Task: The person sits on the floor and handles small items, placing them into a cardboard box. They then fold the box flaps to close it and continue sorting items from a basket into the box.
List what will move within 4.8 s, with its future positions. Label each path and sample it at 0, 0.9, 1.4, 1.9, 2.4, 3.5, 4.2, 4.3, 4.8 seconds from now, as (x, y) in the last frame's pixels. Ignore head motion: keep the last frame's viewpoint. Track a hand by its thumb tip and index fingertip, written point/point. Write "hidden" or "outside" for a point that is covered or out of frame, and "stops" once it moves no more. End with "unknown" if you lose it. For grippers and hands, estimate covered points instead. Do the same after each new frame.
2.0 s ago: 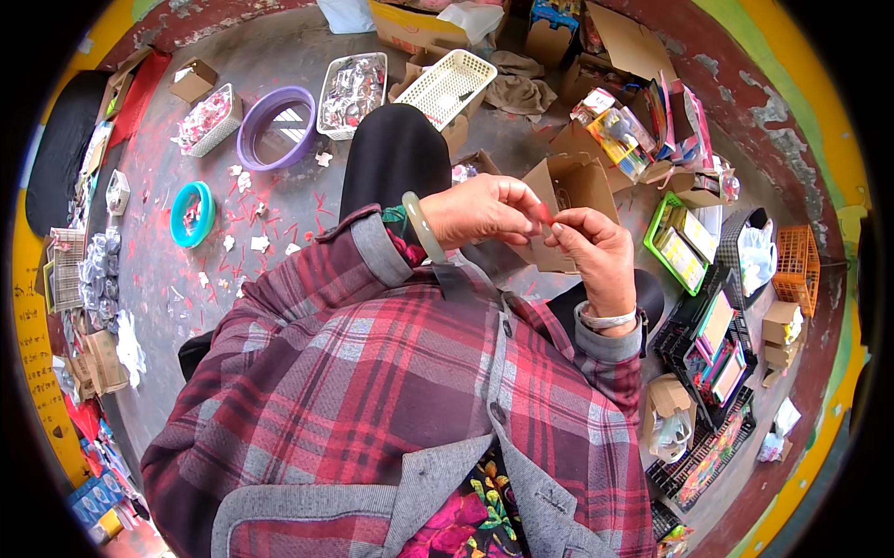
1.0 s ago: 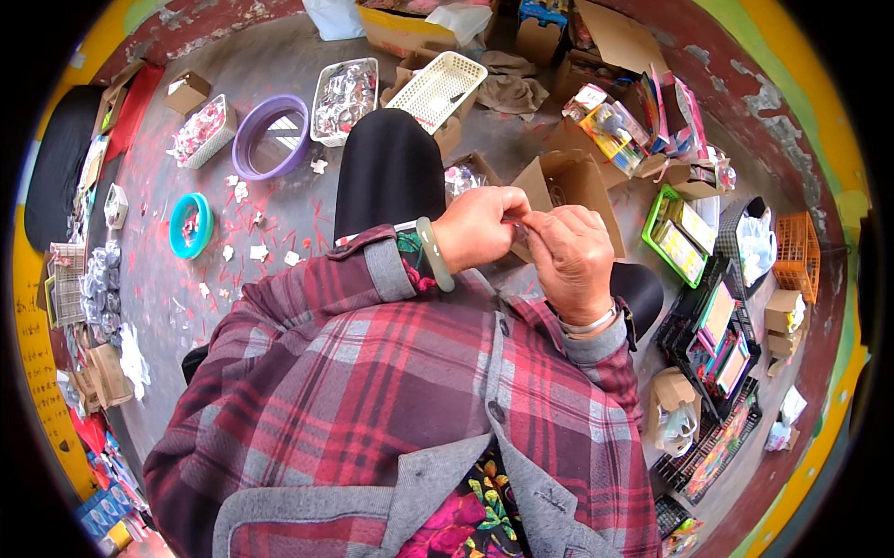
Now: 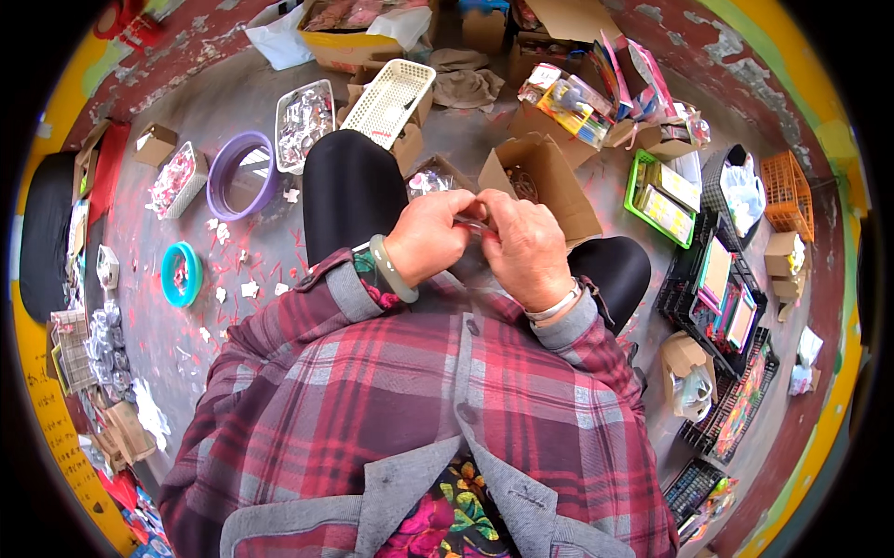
hair tie with tan ornament: hidden hidden hidden hidden (551, 193) (565, 191) (529, 207) (522, 215) (492, 227)
left hand: (468, 227)/(482, 211) (455, 219)/(460, 213) (453, 218)/(458, 212) (453, 218)/(459, 212) (456, 226)/(459, 223) (460, 235)/(465, 234) (464, 232)/(465, 234) (464, 232)/(463, 236) (465, 230)/(473, 226)
right hand: (489, 230)/(486, 206) (548, 168)/(545, 164) (529, 230)/(532, 224) (527, 207)/(536, 200) (569, 196)/(569, 194) (571, 209)/(577, 204) (532, 226)/(525, 194) (531, 231)/(520, 212) (516, 234)/(512, 226)

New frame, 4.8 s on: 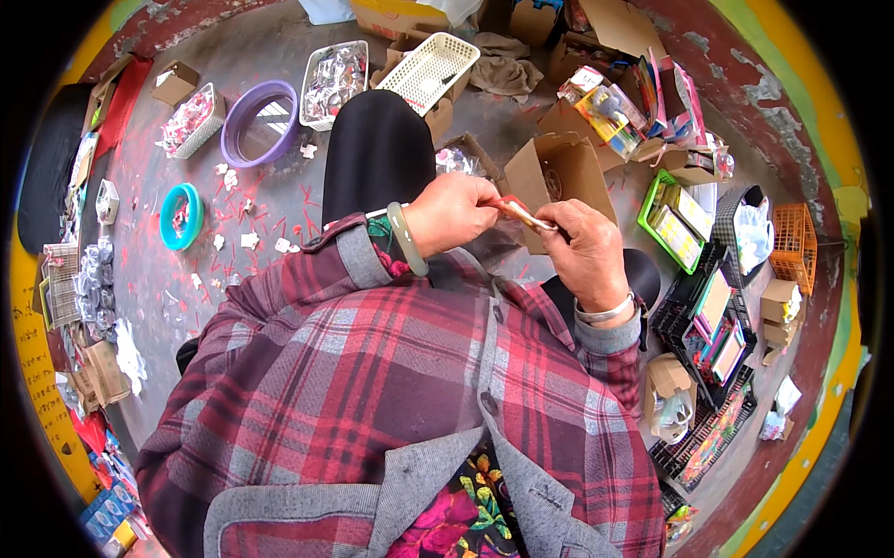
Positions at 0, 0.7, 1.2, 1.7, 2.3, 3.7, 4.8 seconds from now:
hair tie with tan ornament: (527, 215) (524, 226) (518, 232) (512, 227) (525, 212) (530, 209) (531, 219)
thin red peel-off strip: (503, 204) (509, 210) (514, 215) (514, 207) (514, 197) (526, 200) (544, 205)
left hand: (495, 213)/(502, 210) (505, 222)/(511, 221) (514, 224)/(509, 234) (515, 212)/(518, 230) (520, 229)/(536, 212) (518, 231)/(537, 206) (523, 231)/(531, 226)
right hand: (549, 227)/(547, 218) (545, 228)/(543, 220) (534, 226)/(542, 224) (524, 222)/(533, 221) (537, 215)/(548, 217) (525, 222)/(528, 215) (532, 226)/(538, 219)

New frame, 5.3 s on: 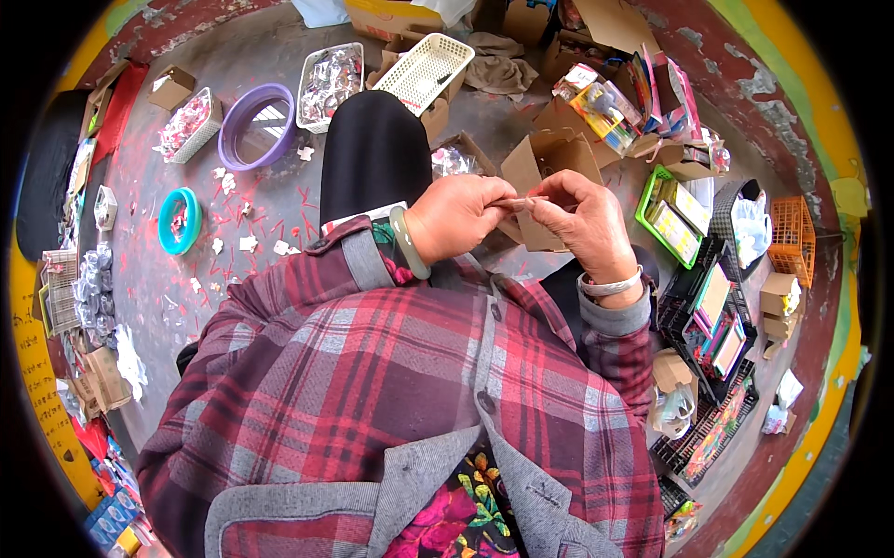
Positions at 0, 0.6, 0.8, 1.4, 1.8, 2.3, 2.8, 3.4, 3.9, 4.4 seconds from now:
thin red peel-off strip: (532, 200) (522, 199) (522, 194) (545, 200) (534, 180) (542, 188) hidden hidden hidden (530, 178)
left hand: (510, 212)/(518, 203) (493, 206)/(517, 192) (491, 204)/(516, 188) (509, 218)/(520, 206) (519, 220)/(523, 217) (520, 209)/(525, 209) (521, 193)/(527, 208) (524, 192)/(533, 203) (525, 190)/(531, 204) (519, 183)/(528, 198)
right hand: (537, 201)/(541, 199) (528, 195)/(527, 187) (528, 193)/(533, 188) (560, 196)/(564, 191) (548, 195)/(541, 185) (531, 212)/(527, 202) (534, 212)/(531, 190) (532, 209)/(532, 187) (518, 217)/(534, 185) (550, 204)/(546, 193)

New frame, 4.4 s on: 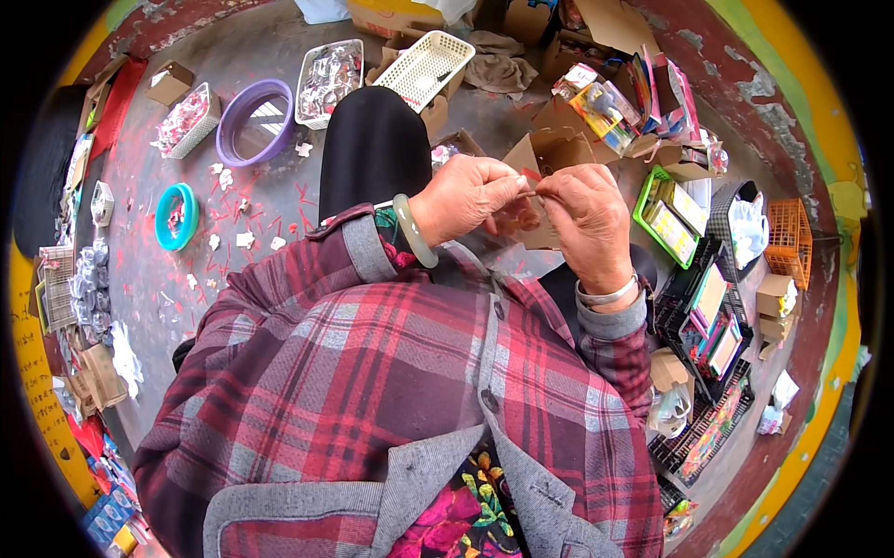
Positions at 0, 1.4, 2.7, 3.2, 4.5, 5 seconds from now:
left hand: (520, 180)/(529, 196) (513, 173)/(524, 191) (520, 185)/(528, 189) (512, 176)/(522, 178) (512, 175)/(524, 181) (523, 197)/(537, 199)
right hand: (551, 201)/(547, 191) (539, 215)/(544, 196) (564, 186)/(570, 165) (553, 190)/(543, 188) (561, 192)/(561, 182) (541, 200)/(543, 187)

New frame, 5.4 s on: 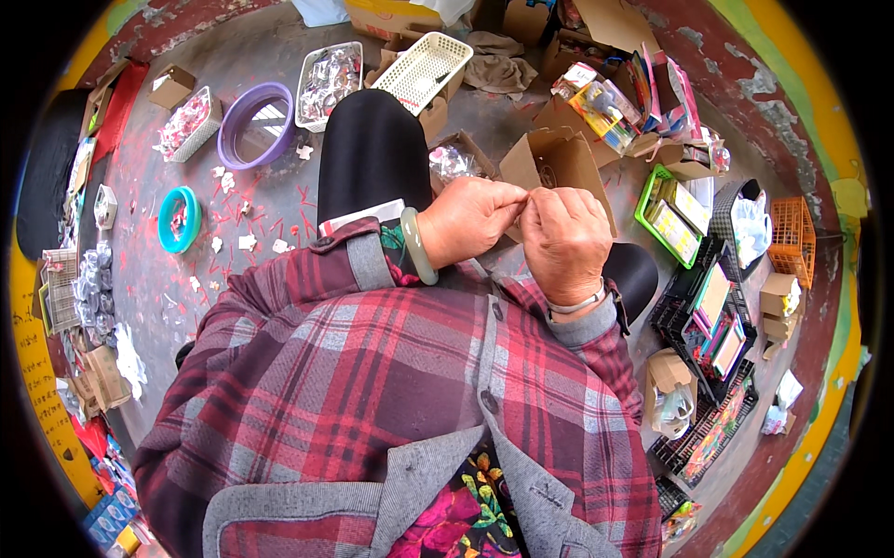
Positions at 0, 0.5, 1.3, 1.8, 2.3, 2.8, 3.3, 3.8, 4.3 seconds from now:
small clear plastic bag: (518, 219) (508, 224) (505, 226) (509, 229) (512, 231) (519, 221) (527, 217) (496, 217) (458, 132)
hair tie with tan ornament: (507, 228) (507, 229) (506, 227) (510, 230) (513, 232) (523, 221) (530, 214) (499, 217) (461, 129)
thin red peel-off strip: (540, 194) (555, 199) (675, 310) hidden hidden hidden hidden hidden hidden
left hand: (523, 208)/(532, 199) (517, 193)/(529, 200) (500, 177)/(513, 183) (505, 180)/(517, 186) (506, 180)/(519, 186) (498, 164)/(515, 170) (500, 169)/(512, 168) (483, 158)/(500, 166) (425, 89)/(458, 95)
right hand: (535, 204)/(539, 197) (571, 197)/(567, 192) (676, 322)/(672, 319) (614, 357)/(607, 355) (653, 340)/(648, 341) (619, 236)/(604, 226) (520, 229)/(515, 221) (514, 239)/(506, 238) (594, 202)/(585, 191)

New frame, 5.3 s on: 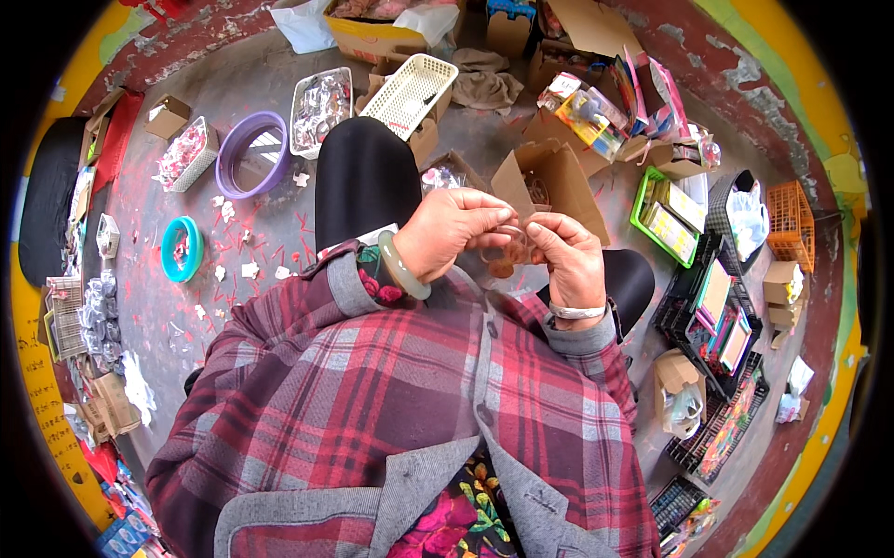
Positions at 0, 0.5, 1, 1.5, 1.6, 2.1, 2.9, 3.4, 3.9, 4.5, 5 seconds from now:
small clear plastic bag: (507, 248) (507, 258) (510, 261) (508, 257) (508, 257) (510, 233) (513, 232) (511, 250) (510, 258) (513, 259) (502, 216)
hair tie with tan ornament: (506, 252) (506, 265) (510, 268) (506, 262) (506, 263) (508, 240) hidden hidden (509, 262) (512, 263) (508, 216)
left hand: (500, 209)/(512, 211) (502, 211)/(515, 211) (497, 207)/(516, 207) (508, 210)/(514, 206) (506, 210)/(512, 204) (510, 210)/(517, 196) (515, 235)/(521, 218) (506, 241)/(506, 237) (502, 219)/(508, 227) (511, 227)/(513, 237) (484, 186)/(500, 192)
right hand: (536, 228)/(530, 221) (539, 229)/(530, 218) (546, 230)/(537, 220) (544, 232)/(533, 226) (545, 232)/(531, 227) (536, 226)/(531, 203) (540, 237)/(539, 228) (527, 249)/(526, 239) (544, 235)/(538, 226) (553, 222)/(544, 219) (514, 239)/(508, 241)

